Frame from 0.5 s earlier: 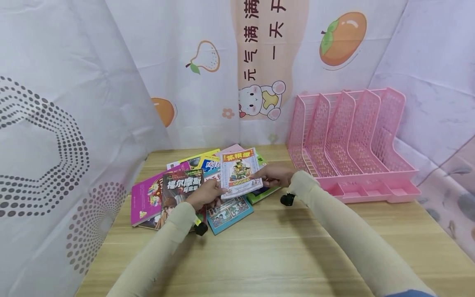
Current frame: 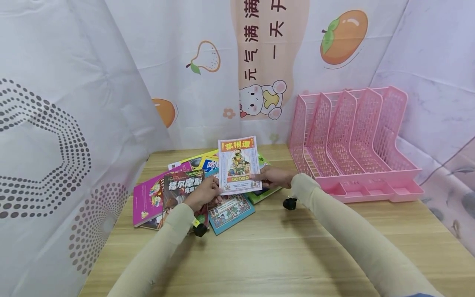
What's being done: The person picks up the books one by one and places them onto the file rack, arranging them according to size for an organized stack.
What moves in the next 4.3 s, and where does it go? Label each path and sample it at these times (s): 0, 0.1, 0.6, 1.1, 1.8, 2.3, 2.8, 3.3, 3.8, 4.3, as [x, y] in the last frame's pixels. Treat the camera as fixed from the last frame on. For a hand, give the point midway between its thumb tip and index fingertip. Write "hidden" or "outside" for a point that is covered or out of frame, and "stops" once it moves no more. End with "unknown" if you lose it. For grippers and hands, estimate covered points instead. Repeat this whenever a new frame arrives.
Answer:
white book with red and yellow title: [240, 165] [240, 164] [238, 157] [250, 154] [266, 152] [292, 136] [311, 130] [331, 126] [350, 122] [368, 121]
left hand: [225, 188] [227, 189] [228, 178] [237, 175] [245, 186] [262, 187] [289, 190] [321, 187] [323, 182] [321, 180]
right hand: [254, 181] [254, 181] [268, 166] [271, 165] [278, 170] [297, 158] [315, 155] [332, 152] [349, 150] [365, 151]

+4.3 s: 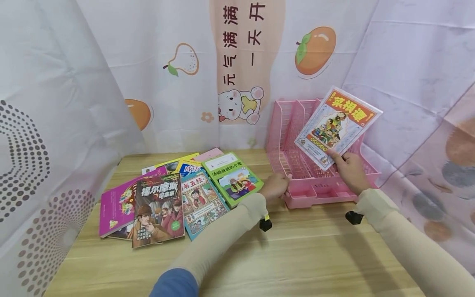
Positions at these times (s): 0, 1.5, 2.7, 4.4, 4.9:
white book with red and yellow title: [337, 128] [396, 127] hidden hidden hidden
right hand: [335, 155] [393, 161] unknown

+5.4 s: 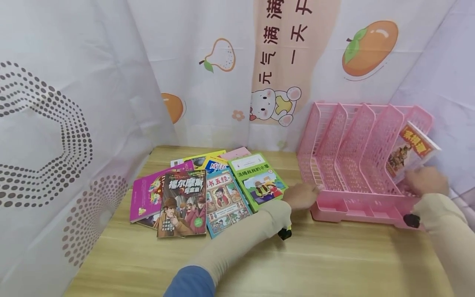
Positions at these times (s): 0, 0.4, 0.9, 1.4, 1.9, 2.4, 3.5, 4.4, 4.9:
left hand: [327, 189] [324, 186] [328, 182] [317, 179] [303, 178] [291, 178] [270, 174] [248, 174] [240, 175]

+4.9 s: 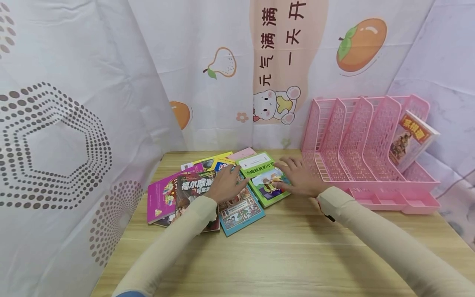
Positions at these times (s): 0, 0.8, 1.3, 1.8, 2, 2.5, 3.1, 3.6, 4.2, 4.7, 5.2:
blue-bordered illustrated book: [238, 203] [238, 203] [237, 205] [242, 197] [241, 195] [248, 181] [253, 174] [259, 169] [279, 153] [307, 142] [339, 135]
dark brown detective book: [197, 202] [194, 211] [192, 223] stops
left hand: [248, 173] [230, 182] [223, 190] [224, 173] [224, 170] [231, 174] [236, 192] [242, 194] [254, 189] [265, 188] [289, 191]
right hand: [278, 175] [263, 187] [260, 188] [265, 195] [266, 195] [265, 187] [274, 190] [275, 182] [297, 173] [320, 165] [346, 162]

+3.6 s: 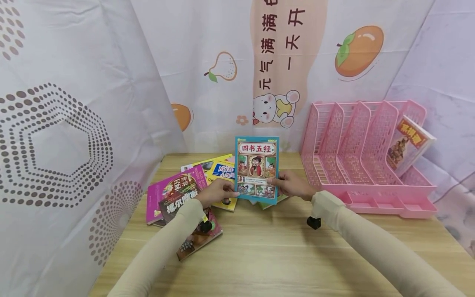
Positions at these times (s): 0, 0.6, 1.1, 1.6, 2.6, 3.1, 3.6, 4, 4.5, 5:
blue-bordered illustrated book: [257, 170] [277, 154] [304, 144] [334, 138] [372, 136] [382, 137] [400, 137] [413, 137] [441, 135] [445, 139]
left hand: [240, 196] [253, 191] [264, 190] [287, 193] [320, 193] [328, 193] stops
right hand: [273, 184] [295, 175] [317, 168] [343, 165] [376, 165] [388, 167] [404, 167] [419, 166] [444, 167] [452, 170]

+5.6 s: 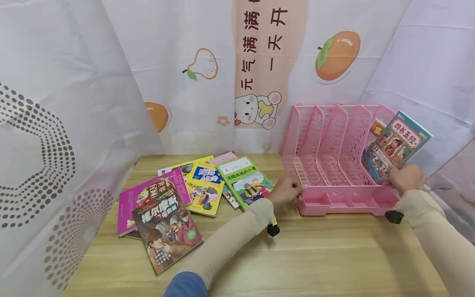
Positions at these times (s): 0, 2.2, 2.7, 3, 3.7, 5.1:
blue-bordered illustrated book: [395, 147] [379, 144] stops
left hand: [309, 191] [308, 191] [295, 179] [280, 172] [243, 176] [209, 179]
right hand: [397, 173] [383, 166] [354, 164] [337, 158] [299, 169] [261, 183]

